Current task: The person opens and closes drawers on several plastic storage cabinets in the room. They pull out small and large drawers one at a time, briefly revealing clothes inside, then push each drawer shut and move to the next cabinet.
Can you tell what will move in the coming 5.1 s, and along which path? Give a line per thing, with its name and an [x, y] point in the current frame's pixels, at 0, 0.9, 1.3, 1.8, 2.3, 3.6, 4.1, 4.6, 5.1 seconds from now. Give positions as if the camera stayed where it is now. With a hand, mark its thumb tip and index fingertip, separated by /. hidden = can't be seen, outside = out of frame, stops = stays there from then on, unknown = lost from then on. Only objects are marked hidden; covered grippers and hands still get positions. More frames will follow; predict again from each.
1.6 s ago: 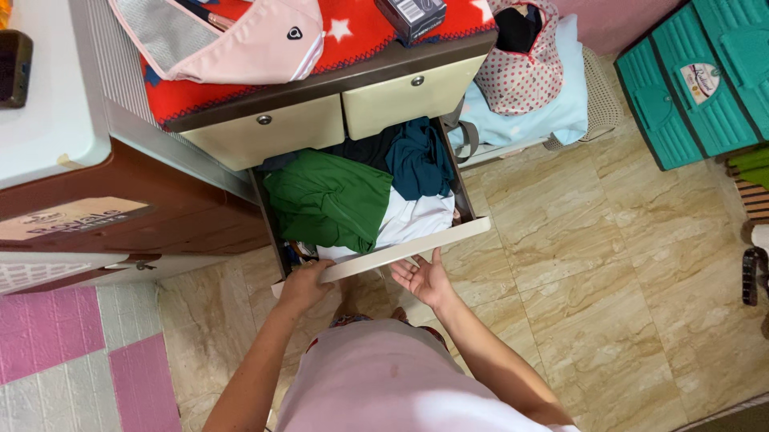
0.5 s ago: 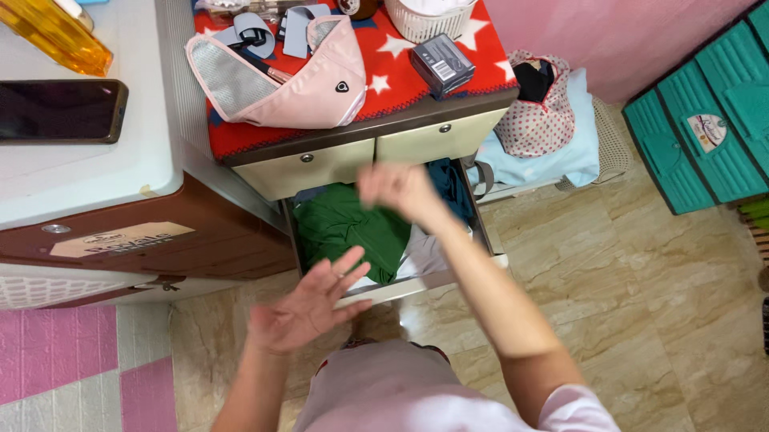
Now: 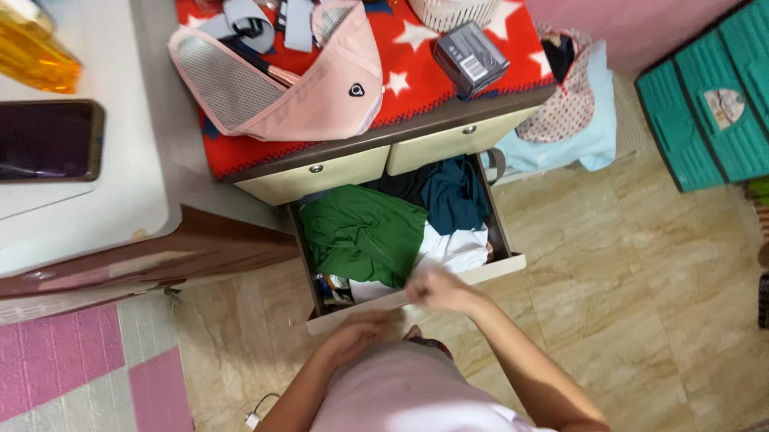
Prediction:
light beige wide drawer: [402, 296] [376, 194] hidden hidden hidden hidden [317, 161] stops
peach wide drawer: hidden hidden hidden hidden [383, 239] hidden hidden [370, 203] [370, 203]
left hand: [378, 325]/[390, 315] [358, 232]/[348, 223] [342, 241]/[349, 228] [330, 302]/[335, 292] [337, 306]/[339, 294] [328, 280]/[333, 267] [331, 292]/[335, 283] [355, 320]/[357, 312] [357, 272]/[360, 265]
right hand: [423, 295]/[421, 296] [397, 203]/[392, 191] [393, 211]/[387, 208] [398, 198]/[386, 188] [411, 228]/[394, 220] [396, 212]/[370, 210] [402, 212]/[381, 215] [432, 261]/[415, 257] [398, 234]/[379, 233]

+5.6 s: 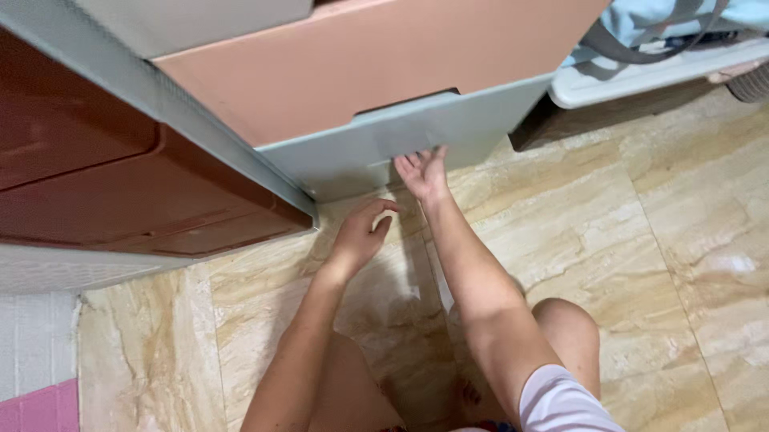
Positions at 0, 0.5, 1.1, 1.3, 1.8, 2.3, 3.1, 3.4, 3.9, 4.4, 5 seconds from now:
pale blue wide drawer: [406, 134] [452, 279] [433, 240] [424, 166] [405, 133] [410, 121] stops
pale green wide drawer: [402, 175] [402, 175] [402, 175] [402, 175] [402, 175] [414, 173] [428, 199] [436, 280] [426, 247] [428, 170] [412, 167]
left hand: [391, 218]/[399, 204] [419, 295]/[420, 270] [410, 258]/[409, 225] [394, 195]/[397, 161] [328, 149]/[327, 107] [342, 150]/[330, 115] [334, 149]/[324, 123] [313, 145]/[324, 121] [329, 148]/[317, 125] [334, 152]/[325, 123] [318, 129]/[333, 98]
right hand: [453, 132]/[415, 137] [455, 239]/[424, 230] [438, 215]/[415, 215] [448, 179]/[439, 179] [402, 152]/[450, 105] [429, 162]/[407, 168] [456, 205]/[427, 196] [449, 238]/[421, 226] [444, 221]/[417, 207] [446, 163]/[417, 153] [463, 133]/[430, 132]

